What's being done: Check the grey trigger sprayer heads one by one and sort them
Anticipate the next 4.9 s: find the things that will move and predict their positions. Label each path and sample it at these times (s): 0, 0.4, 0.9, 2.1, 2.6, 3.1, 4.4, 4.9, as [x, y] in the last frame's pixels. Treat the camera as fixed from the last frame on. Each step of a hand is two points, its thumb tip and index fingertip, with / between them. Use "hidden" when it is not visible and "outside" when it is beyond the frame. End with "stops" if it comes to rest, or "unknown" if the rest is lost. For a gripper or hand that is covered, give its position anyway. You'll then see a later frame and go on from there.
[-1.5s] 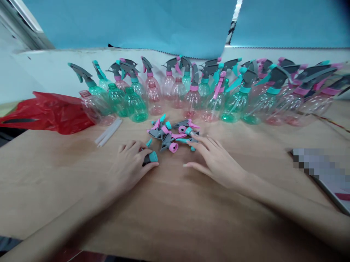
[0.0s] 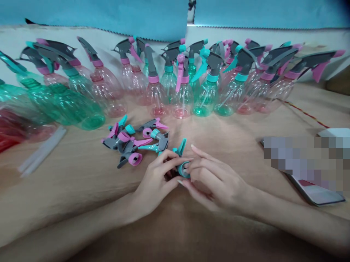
left hand: [183, 175]/[192, 163] [185, 179]/[195, 166] [186, 180]/[195, 169] [185, 179]/[196, 170] [186, 180]/[196, 171] [189, 180]/[195, 165] [188, 181]/[194, 165] [189, 179]/[190, 165]
right hand: [189, 184]/[190, 188] [185, 187]/[190, 193] [187, 189]/[194, 195] [189, 188]/[186, 188] [189, 188]/[185, 180] [199, 171]/[195, 171] [196, 173]/[188, 176] [194, 174]/[187, 171]

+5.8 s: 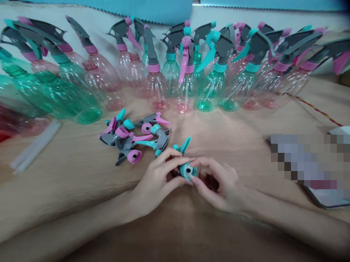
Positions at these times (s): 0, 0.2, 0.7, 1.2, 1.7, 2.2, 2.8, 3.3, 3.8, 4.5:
left hand: [189, 177]/[197, 164] [188, 180]/[198, 169] [190, 183]/[195, 180] [194, 185]/[198, 168] [194, 184]/[197, 167] [194, 183]/[196, 165] [191, 181]/[191, 165] [192, 184]/[190, 167] [193, 183]/[192, 169] [194, 187]/[202, 172]
right hand: [196, 181]/[190, 169] [195, 182]/[190, 173] [197, 176]/[195, 176] [213, 167]/[206, 172] [200, 180]/[197, 177] [202, 180]/[195, 175] [200, 183]/[196, 177] [197, 181]/[194, 175] [199, 180]/[193, 174] [197, 183]/[197, 183]

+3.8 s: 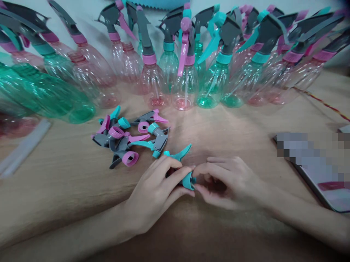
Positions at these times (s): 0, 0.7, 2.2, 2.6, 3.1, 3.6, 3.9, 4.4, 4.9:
grey and teal trigger sprayer head: [184, 178] [186, 179] [188, 179] [183, 173] [183, 177] [190, 178] [206, 159] [233, 125] [232, 126]
grey and pink trigger sprayer head: [122, 151] [122, 151] [122, 151] [122, 151] [122, 151] [122, 151] [122, 151] [124, 152] [136, 162]
left hand: [194, 189]/[193, 173] [195, 193]/[204, 177] [193, 195]/[200, 183] [188, 181]/[192, 169] [184, 180]/[191, 172] [194, 187]/[198, 170] [201, 182]/[204, 168] [128, 137]/[139, 134] [141, 180]/[139, 166]
right hand: [201, 185]/[194, 179] [198, 190]/[199, 190] [199, 193]/[208, 181] [189, 174]/[197, 184] [188, 180]/[199, 178] [194, 192]/[198, 171] [207, 169]/[205, 160] [233, 141]/[226, 133] [184, 192]/[174, 180]

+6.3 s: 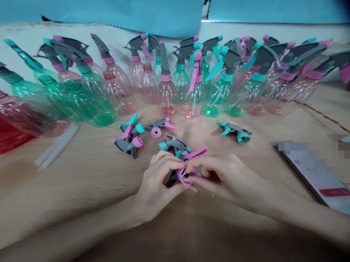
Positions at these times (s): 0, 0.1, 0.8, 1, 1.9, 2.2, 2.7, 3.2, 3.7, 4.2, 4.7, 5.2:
left hand: [196, 186]/[189, 172] [199, 191]/[191, 175] [197, 190]/[190, 167] [199, 192]/[192, 169] [198, 188]/[190, 166] [198, 191]/[191, 168] [198, 188]/[190, 170] [200, 193]/[189, 171] [199, 192]/[189, 174] [199, 193]/[191, 176] [193, 184]/[194, 175] [195, 186]/[190, 177]
right hand: [189, 182]/[188, 181] [191, 180]/[190, 181] [199, 172]/[196, 176] [197, 176]/[193, 180] [196, 174]/[197, 170] [197, 172]/[198, 168] [195, 180]/[180, 163] [201, 180]/[182, 163] [198, 182]/[180, 166] [197, 183]/[180, 167] [193, 178]/[184, 169] [195, 179]/[184, 175]

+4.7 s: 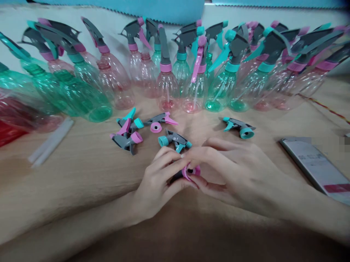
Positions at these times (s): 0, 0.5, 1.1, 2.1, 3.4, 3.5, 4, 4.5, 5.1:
grey and pink trigger sprayer head: [185, 172] [187, 170] [207, 168] [262, 143] [247, 134] stops
grey and teal trigger sprayer head: [177, 140] [177, 140] [177, 140] [181, 143] [200, 168] [198, 164] [187, 148] [185, 149] [183, 148]
left hand: [195, 181]/[195, 172] [197, 182]/[191, 174] [220, 179]/[222, 158] [174, 134]/[182, 132] [208, 175]/[203, 151] [204, 169]/[201, 146] [186, 153]/[194, 137] [192, 156]/[195, 139] [188, 155]/[191, 144]
right hand: [196, 175]/[186, 165] [198, 177]/[186, 172] [260, 128]/[250, 105] [253, 161]/[245, 141] unknown

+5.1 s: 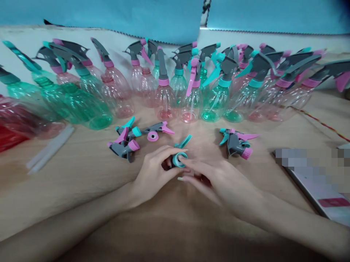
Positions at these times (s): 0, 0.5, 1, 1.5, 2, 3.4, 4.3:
grey and teal trigger sprayer head: [177, 159] [180, 161] [180, 159] [180, 158] [183, 161] [180, 156] [183, 166]
left hand: [183, 165]/[186, 154] [185, 167]/[190, 155] [186, 165]/[190, 153] [184, 166]/[188, 151] [186, 169]/[189, 160] [185, 166]/[188, 152] [192, 179]/[191, 176]
right hand: [187, 179]/[177, 165] [188, 178]/[184, 168] [187, 179]/[185, 161] [187, 180]/[186, 159] [186, 175]/[181, 166] [183, 180]/[179, 159] [192, 169]/[188, 168]

